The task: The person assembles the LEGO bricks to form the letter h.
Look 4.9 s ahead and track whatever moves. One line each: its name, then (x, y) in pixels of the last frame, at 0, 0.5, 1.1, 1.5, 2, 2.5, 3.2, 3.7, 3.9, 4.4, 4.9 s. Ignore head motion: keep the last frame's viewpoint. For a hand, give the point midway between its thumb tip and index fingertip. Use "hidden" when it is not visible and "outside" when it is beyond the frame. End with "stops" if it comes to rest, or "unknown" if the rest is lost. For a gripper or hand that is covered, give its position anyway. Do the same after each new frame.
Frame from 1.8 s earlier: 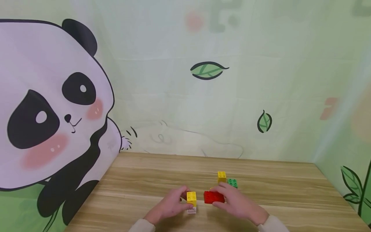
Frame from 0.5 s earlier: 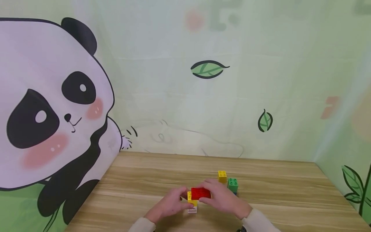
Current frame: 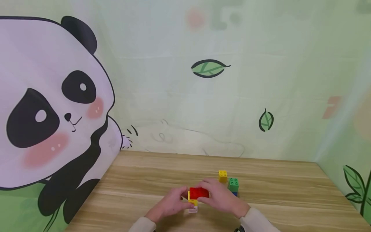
left hand: (192, 194) (192, 194) (192, 194) (192, 194) (193, 194) (192, 191) (190, 186) (190, 187) stops
right hand: (192, 188) (191, 188) (191, 188) (191, 188) (191, 189) (191, 188) (191, 187) (193, 188) (198, 186) (218, 176) (228, 174)

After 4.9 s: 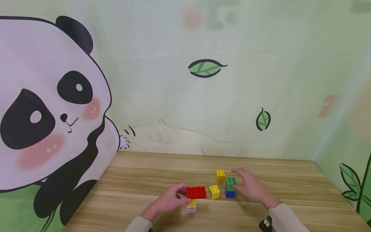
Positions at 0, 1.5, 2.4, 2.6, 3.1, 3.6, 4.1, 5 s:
green and blue brick stack: (231, 188) (232, 190) (220, 203) (217, 203) (210, 205) (208, 205) stops
left hand: (189, 189) (193, 186) (196, 188) (198, 188) (196, 189) (199, 191) stops
right hand: (225, 173) (225, 184) (214, 196) (211, 196) (206, 198) (203, 199) stops

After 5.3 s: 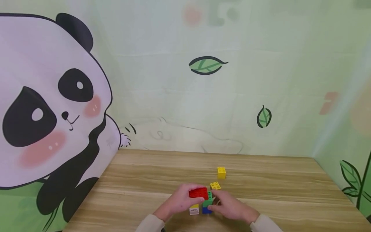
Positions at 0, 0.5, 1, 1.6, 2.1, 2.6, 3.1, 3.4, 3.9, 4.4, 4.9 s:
square yellow brick: (216, 186) (216, 186) (216, 186) (216, 186) (216, 186) (216, 186) (216, 189) (215, 188) (217, 187) (217, 184) (211, 180)
left hand: (202, 187) (202, 188) (202, 188) (202, 188) (201, 188) (194, 189) (193, 191) (193, 191) stops
right hand: (203, 196) (202, 196) (202, 196) (202, 196) (203, 196) (211, 189) (210, 182) (210, 182) (210, 180) (210, 177) (205, 174)

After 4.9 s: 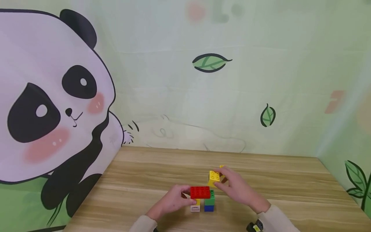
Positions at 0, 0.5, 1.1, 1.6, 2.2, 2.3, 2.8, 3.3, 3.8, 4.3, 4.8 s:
square yellow brick: (214, 179) (203, 183) (197, 185) stops
right hand: (208, 172) (198, 176) (193, 179) stops

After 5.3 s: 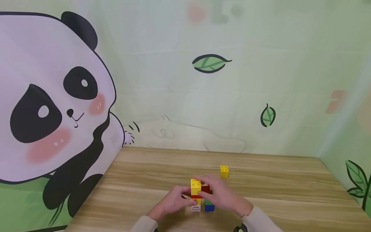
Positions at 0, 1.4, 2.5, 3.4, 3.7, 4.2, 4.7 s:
square yellow brick: (224, 171) (225, 172) (222, 173) (224, 175) (222, 172) (214, 174) (204, 176)
right hand: (192, 180) (218, 168) (218, 168) (218, 168) (216, 166) (209, 167) (200, 169)

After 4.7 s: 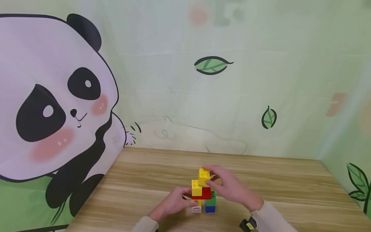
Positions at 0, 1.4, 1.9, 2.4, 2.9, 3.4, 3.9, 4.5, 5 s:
square yellow brick: (204, 177) (196, 180) stops
right hand: (200, 170) (192, 175) (192, 175) (192, 175) (192, 175) (192, 175) (193, 175) (193, 175) (202, 182)

